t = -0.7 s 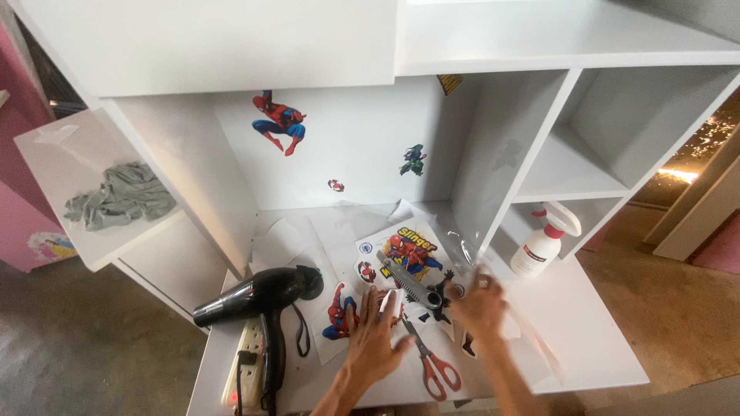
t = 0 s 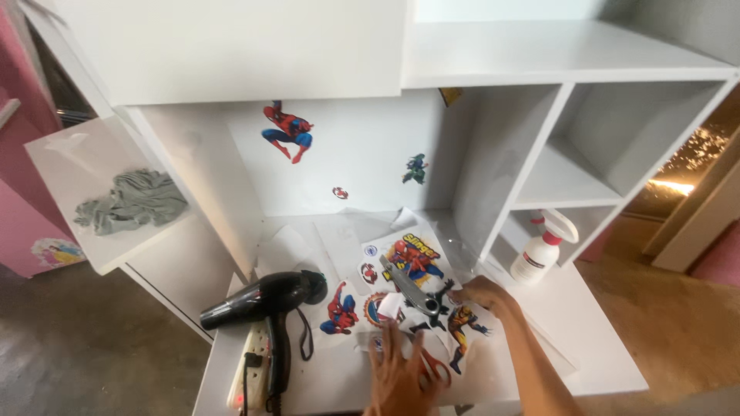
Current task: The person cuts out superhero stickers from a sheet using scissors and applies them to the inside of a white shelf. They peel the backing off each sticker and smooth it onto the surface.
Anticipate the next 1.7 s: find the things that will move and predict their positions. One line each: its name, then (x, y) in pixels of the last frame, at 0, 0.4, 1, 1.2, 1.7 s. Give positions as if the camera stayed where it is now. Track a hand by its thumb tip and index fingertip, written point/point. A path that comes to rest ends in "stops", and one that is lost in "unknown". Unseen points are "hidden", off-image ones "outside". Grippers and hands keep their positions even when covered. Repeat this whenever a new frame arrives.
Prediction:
Wolverine sticker cutout: (462, 330) (474, 323) (465, 332) (492, 333) (491, 340)
red-handled scissors: (427, 362) (421, 353) (401, 331) (397, 329) hidden
left hand: (440, 385)/(422, 333) (442, 384)/(429, 362) (388, 359)/(409, 349) (393, 353)/(403, 335) (450, 340)/(443, 339)
right hand: (448, 297)/(461, 298) (457, 289)/(467, 287) (476, 317)/(467, 292) (513, 314)/(500, 297) (518, 322)/(518, 318)

